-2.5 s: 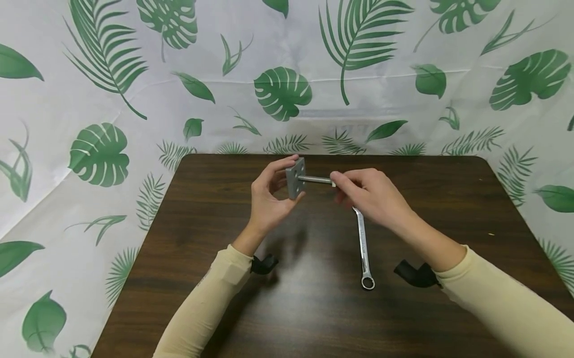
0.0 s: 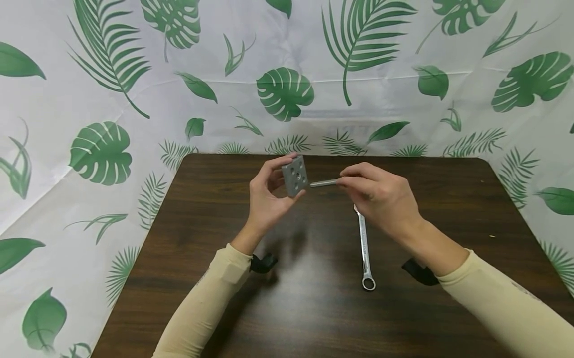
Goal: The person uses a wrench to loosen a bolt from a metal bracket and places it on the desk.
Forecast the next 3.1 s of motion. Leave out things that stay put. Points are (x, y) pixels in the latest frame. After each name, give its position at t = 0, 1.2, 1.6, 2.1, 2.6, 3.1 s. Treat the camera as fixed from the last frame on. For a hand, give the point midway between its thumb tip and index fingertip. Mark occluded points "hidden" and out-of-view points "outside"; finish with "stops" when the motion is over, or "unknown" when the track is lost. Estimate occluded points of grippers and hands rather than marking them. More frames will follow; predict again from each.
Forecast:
gray square metal bracket with holes: (295, 176) (297, 215) (298, 231) (300, 235) stops
silver hex bolt: (327, 183) (342, 231) (343, 237) stops
left hand: (302, 177) (304, 216) (305, 231) (306, 235) stops
right hand: (342, 184) (355, 236) (349, 243) (343, 251) stops

